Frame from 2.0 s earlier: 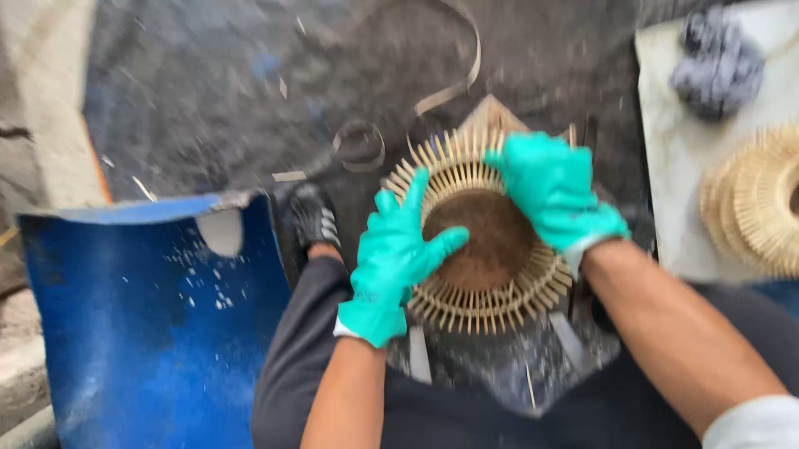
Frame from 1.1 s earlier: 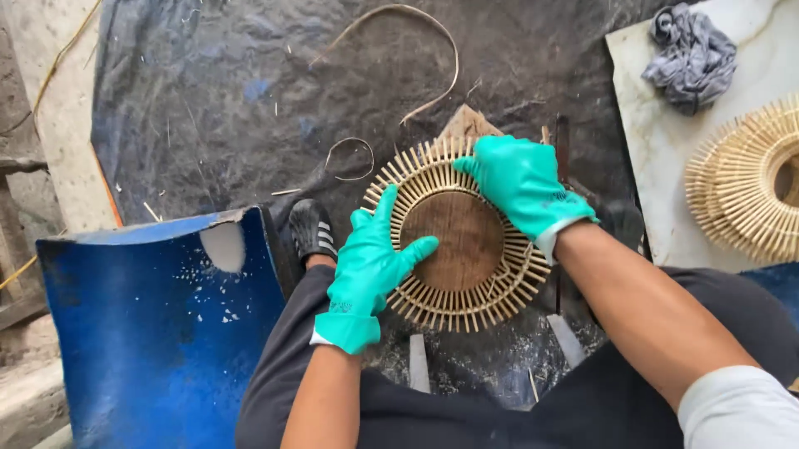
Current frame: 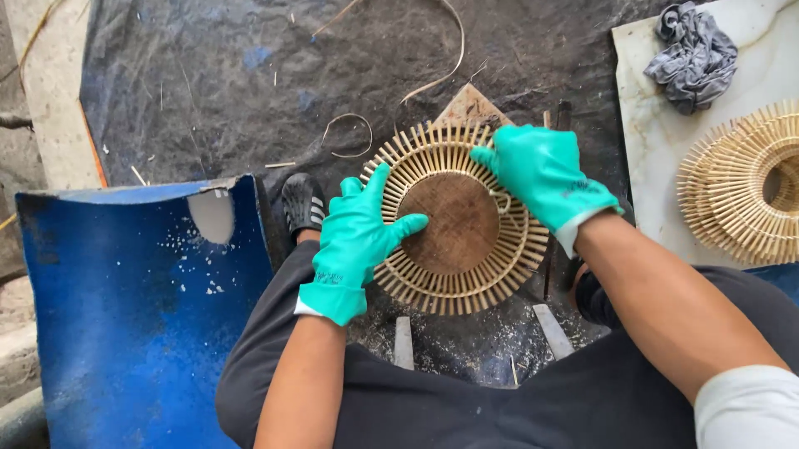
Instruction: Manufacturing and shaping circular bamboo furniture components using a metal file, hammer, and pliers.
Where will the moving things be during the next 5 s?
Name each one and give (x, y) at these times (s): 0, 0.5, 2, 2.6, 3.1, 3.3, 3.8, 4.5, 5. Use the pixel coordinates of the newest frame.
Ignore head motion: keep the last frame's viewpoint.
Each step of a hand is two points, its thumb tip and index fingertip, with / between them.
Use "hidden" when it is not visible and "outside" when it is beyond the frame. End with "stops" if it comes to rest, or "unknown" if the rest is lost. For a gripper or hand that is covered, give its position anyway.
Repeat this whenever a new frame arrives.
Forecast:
spoked bamboo ring with wooden center disc: (449, 221) (458, 232) (477, 270) (488, 238) (483, 223) (484, 221) stops
long dark metal file: (554, 231) (554, 231) (713, 270) (701, 205) (619, 193) (627, 188) (635, 195) (634, 189) (652, 179)
flat bamboo stick: (547, 121) (547, 121) (515, 227) (603, 228) (591, 227) (593, 223) (598, 230) (601, 222) (614, 217)
left hand: (424, 226)/(380, 167) (402, 210)/(369, 170) (475, 228)/(485, 217) (502, 262)/(494, 195) (496, 264)/(493, 188) (501, 261)/(490, 184) (498, 251)/(473, 171) (489, 254)/(481, 174) (498, 262)/(482, 187)
right hand: (474, 158)/(506, 160) (642, 148)/(649, 164) (666, 332)/(670, 340) (647, 253)/(643, 248) (609, 234)/(624, 234) (612, 232)/(627, 238) (620, 242)/(627, 244) (621, 233)/(629, 234) (634, 228)/(641, 230)

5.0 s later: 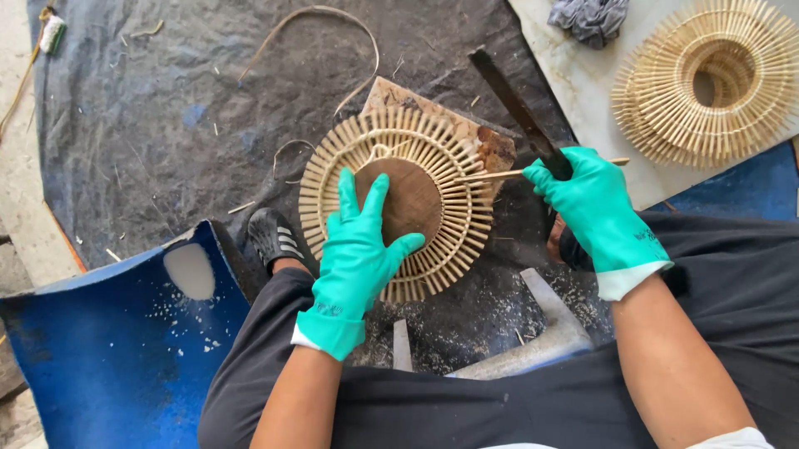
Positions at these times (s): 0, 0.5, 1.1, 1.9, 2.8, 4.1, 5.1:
spoked bamboo ring with wooden center disc: (396, 205) (396, 205) (396, 209) (397, 218) (386, 212) stops
long dark metal file: (529, 126) (515, 139) (532, 320) (530, 302) (512, 125) (504, 121) (497, 138)
flat bamboo stick: (531, 172) (521, 181) (503, 308) (511, 323) (502, 181) (508, 169) (506, 173)
left hand: (420, 243)/(383, 179) (418, 250)/(388, 180) (418, 249)/(386, 181) (406, 257)/(398, 186) (415, 248)/(374, 184) (414, 246)/(377, 174) (417, 253)/(383, 176)
right hand: (529, 175)/(540, 174) (516, 184)/(533, 184) (531, 310)/(504, 326) (518, 303)/(501, 326) (497, 187)/(526, 175) (505, 173)/(529, 164) (502, 179)/(530, 170)

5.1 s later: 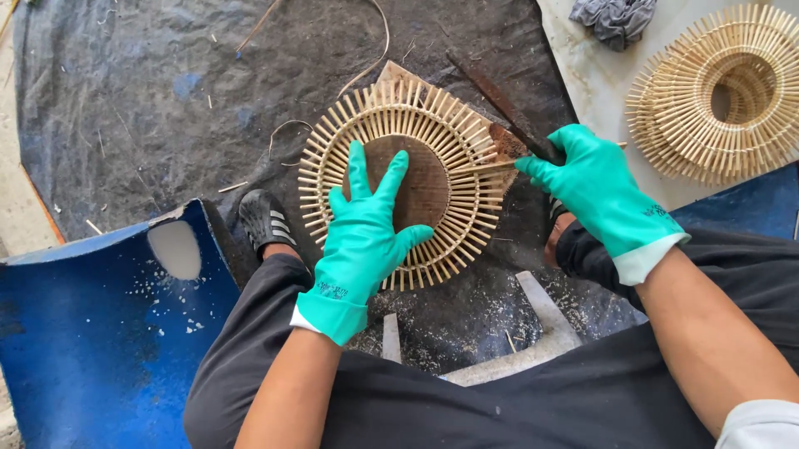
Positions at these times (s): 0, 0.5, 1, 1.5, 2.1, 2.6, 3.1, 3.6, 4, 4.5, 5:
long dark metal file: (518, 125) (517, 134) (709, 296) (621, 335) (626, 298) (632, 303) (678, 259) (618, 149) (658, 225) (676, 176) (623, 140)
flat bamboo stick: (524, 162) (530, 167) (544, 268) (462, 286) (469, 260) (473, 271) (499, 235) (530, 195) (494, 222) (544, 191) (526, 198)
left hand: (428, 237)/(400, 154) (422, 243)/(410, 159) (429, 236)/(405, 158) (422, 246)/(412, 169) (418, 246)/(415, 168) (413, 249)/(419, 171) (394, 245)/(424, 186) (426, 249)/(418, 174) (423, 242)/(416, 170) stops
right hand: (520, 168)/(549, 161) (524, 175)/(556, 164) (593, 258)/(579, 239) (501, 284)/(492, 260) (490, 274)/(487, 250) (502, 272)/(498, 250) (531, 242)/(524, 225) (534, 197)/(548, 204) (522, 221)/(524, 214) (567, 194)/(568, 190) (538, 198)/(553, 200)

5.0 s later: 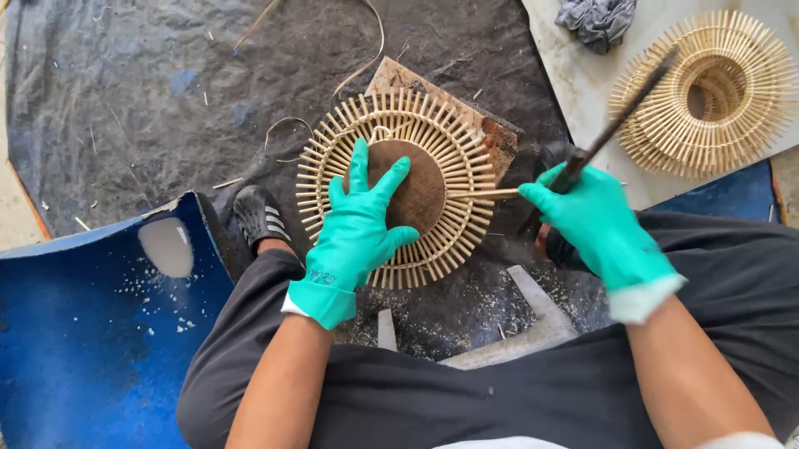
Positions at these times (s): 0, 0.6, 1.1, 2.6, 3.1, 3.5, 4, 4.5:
long dark metal file: (605, 135) (646, 204) (592, 136) (592, 131) (629, 186) (607, 107) (568, 106) (566, 105)
flat bamboo stick: (514, 192) (489, 210) (506, 182) (505, 186) (481, 199) (508, 164) (497, 169) (498, 163)
left hand: (414, 241)/(406, 164) (413, 240)/(411, 169) (417, 243)/(406, 165) (409, 241)/(403, 164) (408, 244)/(403, 172) (413, 233)/(390, 160) (405, 237)/(394, 167) (409, 235)/(394, 161)
right hand: (526, 192)/(541, 194) (513, 199)/(517, 188) (517, 181)/(528, 182) (517, 184)/(528, 184) (505, 196)/(505, 182) (528, 160)/(535, 160) (510, 164)/(521, 164) (510, 160)/(525, 163)

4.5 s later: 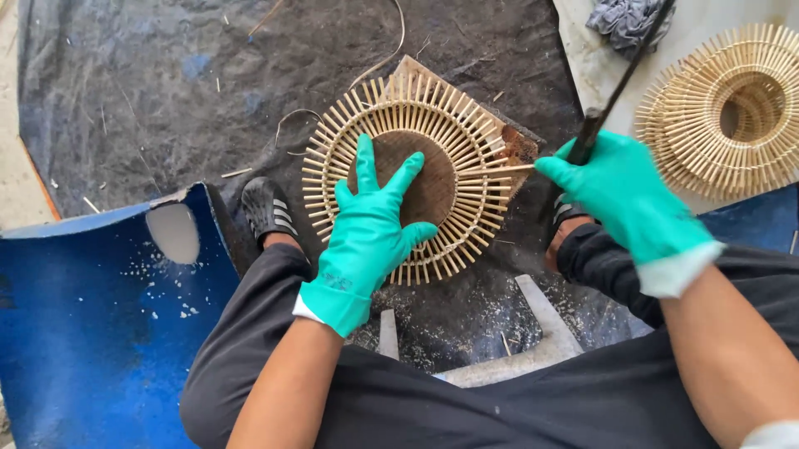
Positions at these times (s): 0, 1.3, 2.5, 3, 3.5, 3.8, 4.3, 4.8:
spoked bamboo ring with wooden center disc: (406, 180) (406, 185) (415, 188) (419, 186) (417, 195) stops
long dark metal file: (608, 110) (599, 115) (700, 109) (636, 100) (628, 100) (625, 98) (610, 94) (671, 45)
flat bamboo stick: (527, 167) (520, 176) (550, 161) (540, 162) (537, 160) (539, 165) (535, 159) (555, 115)
left hand: (427, 237)/(418, 158) (423, 239)/(417, 161) (412, 243)/(429, 178) (435, 241)/(428, 170) (432, 245)/(418, 167) (428, 250)/(422, 171) stops
right hand: (541, 166)/(556, 169) (540, 164)/(550, 164) (573, 162)/(577, 161) (547, 159)/(558, 160) (544, 159)/(554, 159) (541, 164)/(556, 162) (536, 162)/(548, 159) (567, 122)/(570, 130)

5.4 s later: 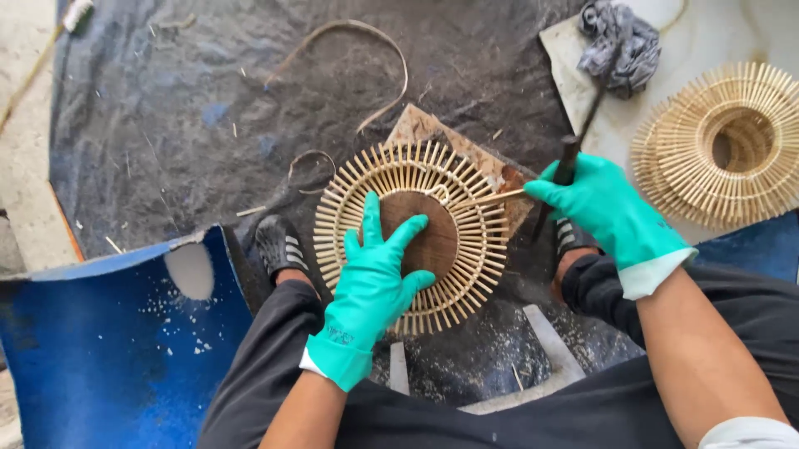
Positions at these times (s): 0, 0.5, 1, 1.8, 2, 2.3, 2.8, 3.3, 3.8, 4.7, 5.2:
spoked bamboo ring with wooden center disc: (411, 237) (429, 244) (427, 261) (422, 243) (417, 247) (410, 242) (421, 235) (538, 245) (529, 185) (406, 256) (407, 252)
long dark metal file: (582, 135) (504, 177) (405, 155) stops
flat bamboo stick: (518, 193) hidden hidden (498, 236) (498, 236) (498, 236) (498, 236) (498, 236) hidden hidden hidden
left hand: (428, 282)/(424, 217) (416, 259)/(388, 208) (422, 266)/(371, 189) (376, 252)/(334, 204) (374, 258)/(317, 207) (375, 257)/(310, 207) (333, 247)/(347, 253) (542, 288)/(540, 237) (535, 215)/(511, 164) (443, 279)/(402, 209) (415, 294)/(427, 224)
right hand: (530, 187)/(542, 181) (513, 201)/(535, 197) (448, 191)/(469, 196) (459, 138)/(488, 146) (461, 179)/(495, 196) (437, 173)/(465, 179) (439, 221)/(462, 201) (546, 170)/(502, 190) (528, 116)/(505, 143) (495, 203)/(495, 195) (490, 211)/(498, 200)

